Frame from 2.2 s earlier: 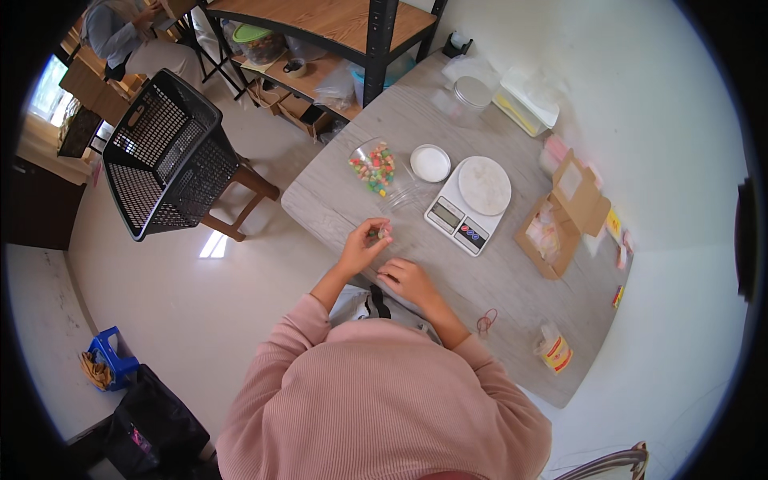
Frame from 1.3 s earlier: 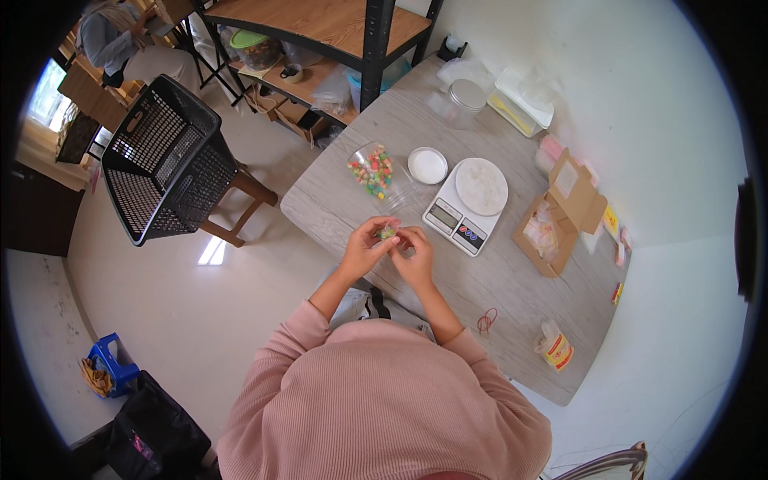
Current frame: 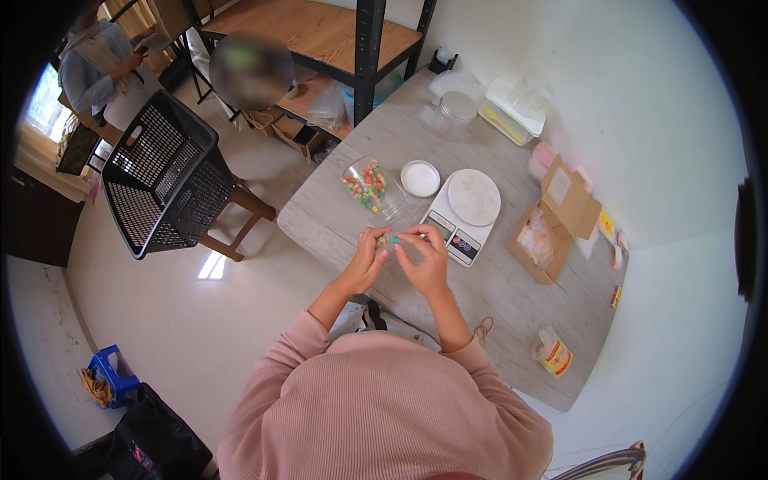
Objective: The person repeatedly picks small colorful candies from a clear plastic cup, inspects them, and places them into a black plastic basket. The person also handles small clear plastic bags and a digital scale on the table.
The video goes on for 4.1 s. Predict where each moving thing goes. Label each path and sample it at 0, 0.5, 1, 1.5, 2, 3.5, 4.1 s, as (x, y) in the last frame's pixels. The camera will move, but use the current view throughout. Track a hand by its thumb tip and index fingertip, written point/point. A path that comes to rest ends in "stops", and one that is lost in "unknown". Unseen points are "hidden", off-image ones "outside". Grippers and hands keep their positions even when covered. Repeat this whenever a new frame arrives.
small clear plastic candy bag: (382, 241) (384, 243) (368, 235) (290, 198) (216, 165) (310, 221) (275, 196)
left hand: (386, 253)/(387, 231) (390, 254)/(389, 231) (376, 254)/(370, 219) (286, 204)/(274, 182) (211, 170)/(213, 158) (320, 232)/(322, 208) (285, 208)/(283, 180)
right hand: (399, 247)/(399, 235) (400, 250)/(395, 238) (382, 251)/(378, 241) (301, 189)/(302, 187) (218, 161)/(222, 159) (384, 214)/(384, 203) (290, 193)/(284, 183)

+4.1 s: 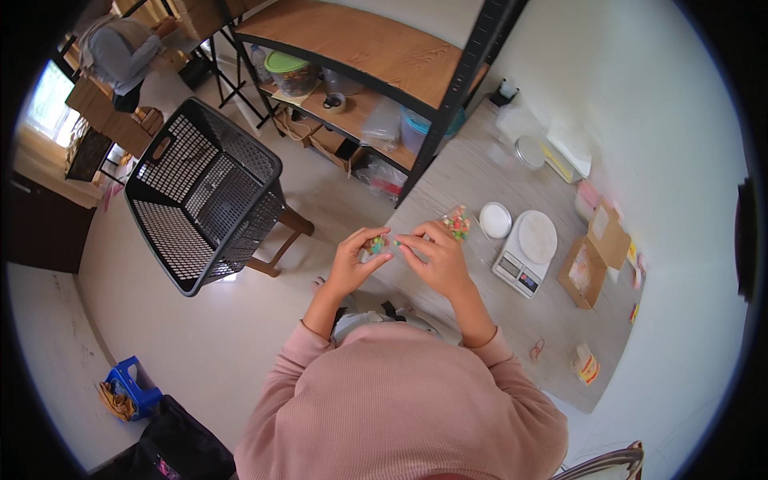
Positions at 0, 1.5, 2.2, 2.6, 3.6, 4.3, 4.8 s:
small clear plastic candy bag: (377, 245) (237, 209) (230, 205) (230, 205) (230, 205) (244, 211) (238, 206)
left hand: (390, 258)/(387, 229) (200, 304)/(189, 301) (332, 247)/(321, 235) (377, 272)/(369, 276) (227, 222)/(219, 215) (250, 217)/(239, 207) (243, 209)/(235, 204)
right hand: (406, 248)/(401, 239) (238, 206)/(237, 200) (480, 221)/(480, 207) (493, 254)/(495, 249) (235, 173)/(232, 173) (249, 205)/(248, 202) (240, 202)/(241, 201)

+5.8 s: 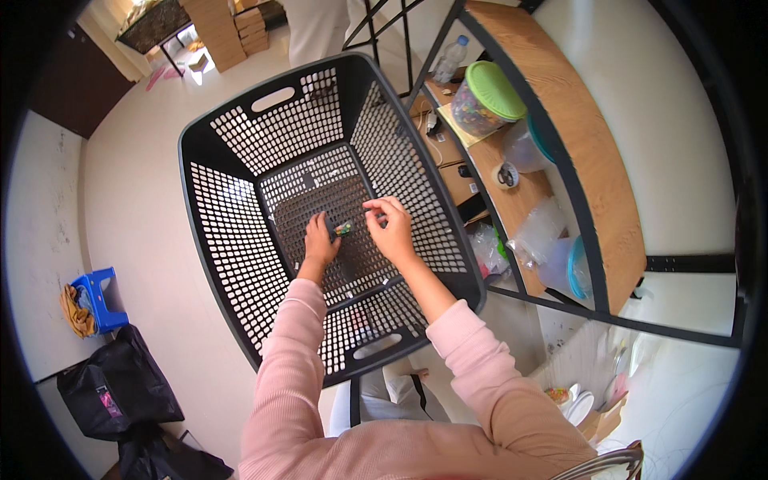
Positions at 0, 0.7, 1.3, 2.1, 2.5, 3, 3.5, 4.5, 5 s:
small clear plastic candy bag: hidden hidden (547, 399) (561, 423) (539, 456) (527, 456) (528, 458) (522, 457) (515, 454)
left hand: (337, 240)/(321, 212) (527, 421)/(536, 412) (494, 456)/(501, 450) (503, 459)/(511, 453) (535, 456)/(542, 443) (523, 462)/(531, 451) (526, 462)/(526, 461) (518, 462)/(531, 455) (514, 457)/(521, 449)
right hand: (369, 213)/(366, 205) (587, 431)/(591, 428) (545, 400)/(549, 397) (561, 420)/(565, 418) (542, 459)/(549, 459) (525, 460)/(532, 447) (529, 457)/(532, 446) (527, 454)/(526, 454) (528, 445)/(526, 441)

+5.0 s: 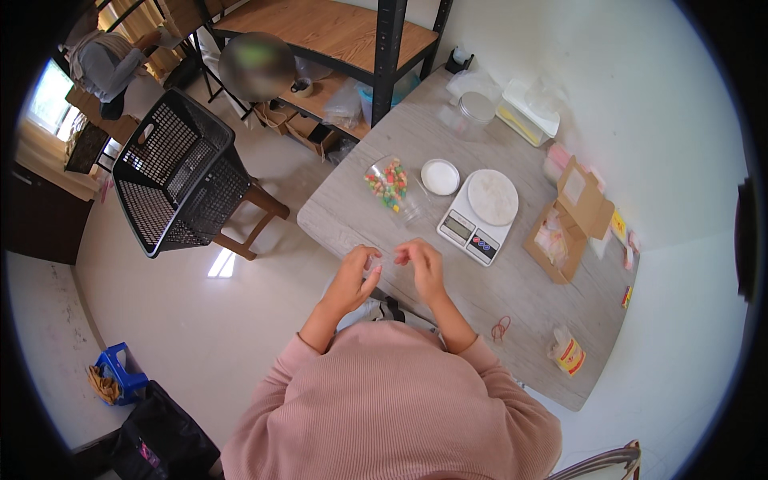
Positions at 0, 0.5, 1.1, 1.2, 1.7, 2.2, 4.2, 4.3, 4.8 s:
small clear plastic candy bag: (376, 263) (364, 259) (375, 238) (378, 239) (384, 245) (402, 246) (383, 245) (383, 242) (396, 241)
left hand: (378, 269)/(379, 253) (373, 266)/(369, 249) (382, 246)/(378, 229) (385, 248)/(382, 228) (393, 252)/(390, 232) (410, 254)/(409, 231) (389, 253)/(385, 233) (390, 252)/(385, 233) (396, 253)/(394, 233)
right hand: (401, 251)/(397, 248) (395, 212)/(402, 189) (399, 208)/(397, 202) (399, 207)/(397, 201) (410, 223)/(414, 217) (413, 237)/(417, 232) (405, 228)/(408, 220) (407, 231)/(410, 224) (402, 243)/(405, 236)

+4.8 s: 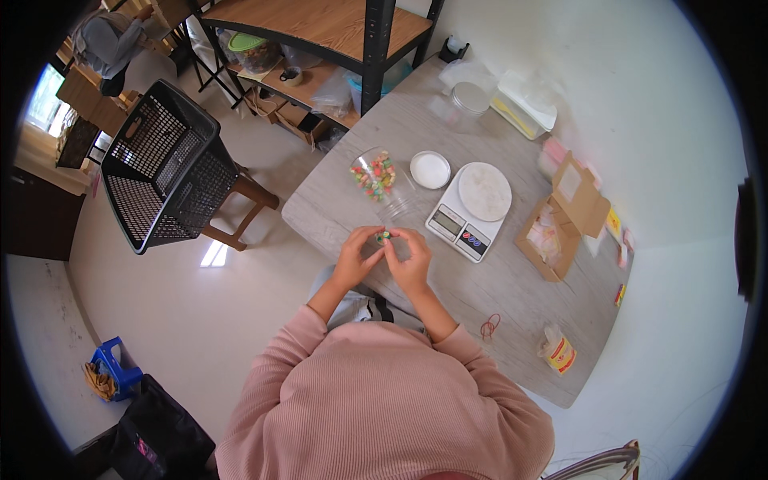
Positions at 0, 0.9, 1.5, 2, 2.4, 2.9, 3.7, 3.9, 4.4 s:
small clear plastic candy bag: (383, 236) (366, 237) (369, 236) (373, 242) (375, 239) (371, 235) (179, 152) (207, 165) (206, 184)
left hand: (383, 249)/(381, 228) (374, 246)/(368, 226) (377, 244)/(373, 223) (382, 251)/(381, 227) (381, 245)/(371, 217) (358, 233)/(359, 211) (179, 223)/(166, 213) (143, 240)/(135, 237) (152, 222)/(146, 217)
right hand: (389, 239)/(392, 232) (387, 197)/(388, 190) (395, 233)/(396, 225) (382, 241)/(384, 233) (386, 239)/(385, 235) (381, 230)/(381, 226) (184, 144)/(188, 143) (201, 164)/(205, 161) (208, 177)/(209, 175)

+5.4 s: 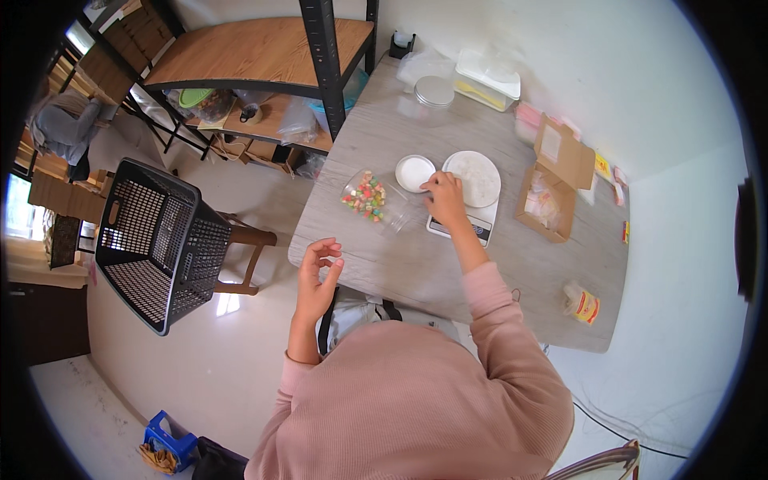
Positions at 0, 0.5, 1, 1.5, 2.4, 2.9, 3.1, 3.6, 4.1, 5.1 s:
small clear plastic candy bag: hidden (418, 182) (423, 205) (380, 243) (384, 258) (389, 265) (386, 271) (362, 267) (365, 245) (367, 249)
left hand: (339, 262)/(333, 240) (350, 253)/(342, 233) (371, 247)/(359, 220) (373, 249)/(366, 228) (388, 268)/(384, 247) (398, 276)/(397, 257) (395, 281)/(391, 262) (378, 274)/(369, 253) (379, 252)/(373, 232) (380, 256)/(374, 235)
right hand: (427, 197)/(424, 190) (424, 177)/(421, 171) (415, 214)/(408, 192) (391, 244)/(389, 220) (392, 253)/(396, 250) (397, 267)/(394, 262) (393, 271)/(393, 266) (389, 224)/(392, 211) (373, 214)/(378, 199) (377, 215)/(375, 203)

